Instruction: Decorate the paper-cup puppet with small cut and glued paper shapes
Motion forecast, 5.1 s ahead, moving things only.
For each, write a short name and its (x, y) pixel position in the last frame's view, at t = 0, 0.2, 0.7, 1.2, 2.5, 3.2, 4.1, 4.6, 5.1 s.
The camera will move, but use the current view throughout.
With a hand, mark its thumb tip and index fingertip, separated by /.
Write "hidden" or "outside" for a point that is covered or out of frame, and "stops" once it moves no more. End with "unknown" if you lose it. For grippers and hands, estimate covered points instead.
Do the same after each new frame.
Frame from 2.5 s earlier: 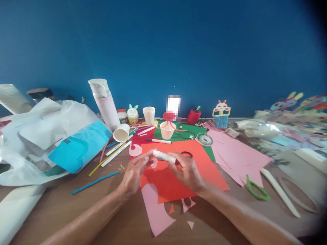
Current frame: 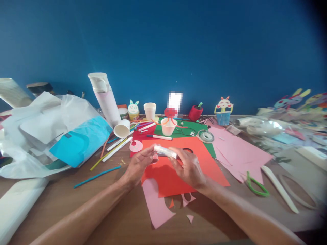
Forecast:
white glue stick: (166, 152) (165, 151) (164, 152) (163, 153) (163, 152) (167, 146) (154, 151) stops
small pink paper circle: (155, 157) (155, 158) (154, 158) (154, 159) (153, 157) (148, 148) (155, 158) stops
left hand: (154, 155)/(156, 145) (154, 154)/(156, 144) (154, 154)/(156, 144) (153, 153)/(156, 143) (149, 150)/(152, 149) (146, 149)/(150, 149) (154, 156)/(159, 153) stops
right hand: (172, 158)/(169, 149) (171, 158)/(169, 149) (170, 158)/(168, 151) (170, 159)/(167, 151) (170, 156)/(166, 150) (175, 147)/(171, 148) (167, 154)/(160, 166) (165, 156)/(163, 165) (162, 160)/(166, 162)

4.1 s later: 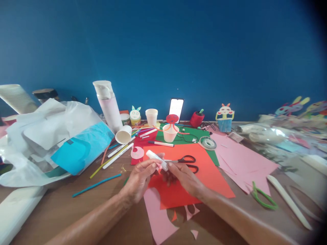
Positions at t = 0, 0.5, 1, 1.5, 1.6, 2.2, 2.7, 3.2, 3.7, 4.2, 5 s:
white glue stick: (156, 159) (157, 159) (159, 159) (159, 160) (159, 160) (159, 160) (145, 151) (146, 152) (152, 158) (159, 161) (160, 164)
left hand: (157, 164)/(162, 161) (157, 163)/(162, 160) (157, 164)/(162, 163) (158, 164)/(163, 164) (158, 165)/(163, 164) (158, 165)/(163, 165) (144, 154)/(149, 153) (148, 160)/(153, 163) (151, 166)/(157, 170) (154, 171)/(161, 175) (156, 172)/(161, 179)
right hand: (170, 162)/(163, 174) (168, 164)/(166, 174) (165, 168)/(169, 170) (165, 168)/(168, 173) (165, 169)/(169, 172) (165, 168)/(168, 172) (170, 163)/(167, 161) (159, 170)/(158, 162) (168, 160)/(168, 158) (167, 162)/(164, 155) (166, 166)/(161, 159)

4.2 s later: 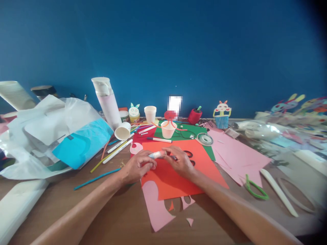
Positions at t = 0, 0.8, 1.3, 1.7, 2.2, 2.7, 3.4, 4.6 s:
white glue stick: (157, 155) (158, 158) (158, 156) (153, 160) hidden hidden (152, 163) (152, 163)
small pink paper circle: (153, 165) hidden hidden (150, 155) (155, 159) (157, 161) hidden (139, 149)
paper-cup puppet with red face and orange arms: (168, 128) (168, 128) (168, 128) (168, 128) (168, 128) (168, 128) (168, 128) (156, 142)
left hand: (152, 165)/(159, 168) (154, 166)/(159, 172) (152, 164)/(156, 169) (149, 154)/(153, 155) (156, 157)/(156, 157) (157, 160)/(158, 157) (150, 153)/(154, 153) (134, 143)/(137, 142)
right hand: (165, 157)/(162, 150) (164, 160)/(159, 153) (165, 157)/(161, 152) (163, 160)/(160, 153) (163, 158)/(160, 159) (162, 164)/(159, 163) (178, 141)/(176, 141) (166, 139)/(163, 140)

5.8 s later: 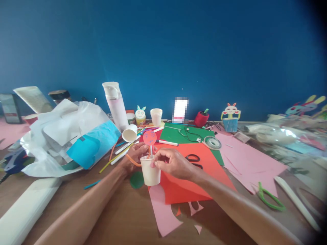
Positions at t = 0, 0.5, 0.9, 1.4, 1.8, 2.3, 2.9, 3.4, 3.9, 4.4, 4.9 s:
small pink paper circle: hidden hidden (159, 149) (169, 150) (174, 159) (163, 151) (158, 153) (156, 155) (155, 154) (155, 155) (155, 157)
paper-cup puppet with red face and orange arms: (151, 168) (151, 172) (148, 172) (146, 171) (145, 167) (145, 168) (149, 175) (149, 177) (147, 178) (146, 180) (145, 183)
left hand: (148, 147)/(153, 147) (150, 147)/(153, 147) (148, 146)/(150, 147) (145, 145)/(147, 145) (142, 143)/(144, 142) (143, 143)/(145, 143) (151, 149)/(153, 150) (151, 151)/(151, 151) (149, 152)/(150, 151) (150, 150)/(152, 150) (151, 151)/(154, 152)
right hand: (159, 163)/(155, 166) (157, 165)/(153, 167) (162, 151)/(160, 152) (171, 151)/(172, 151) (175, 159)/(176, 159) (164, 150)/(165, 152) (161, 152)/(160, 153) (160, 153)/(160, 154) (158, 154)/(159, 155) stops

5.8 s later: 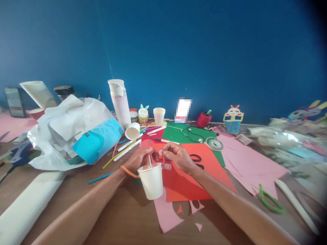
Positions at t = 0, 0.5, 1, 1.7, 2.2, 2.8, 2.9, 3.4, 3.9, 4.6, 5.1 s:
small pink paper circle: (161, 152) (160, 151) (160, 151) (159, 152) (158, 153) (158, 152) (159, 152) (153, 146) (153, 146) (157, 150) (157, 151)
right hand: (163, 152)/(164, 153) (163, 149)/(164, 152) (162, 150)/(163, 153) (161, 151)/(163, 153) (160, 151)/(162, 153) (163, 148)/(162, 156) (163, 148)/(162, 156) (178, 146)/(184, 157) (166, 151)/(165, 156) (163, 154)/(160, 154) (161, 152)/(162, 157)

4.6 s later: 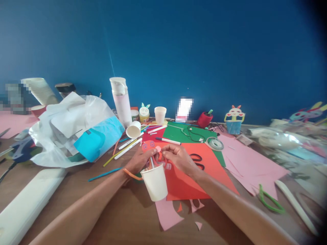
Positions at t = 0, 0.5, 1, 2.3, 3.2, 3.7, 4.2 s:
paper-cup puppet with red face and orange arms: (155, 180) (155, 181) (155, 182) (156, 185) (156, 185) stops

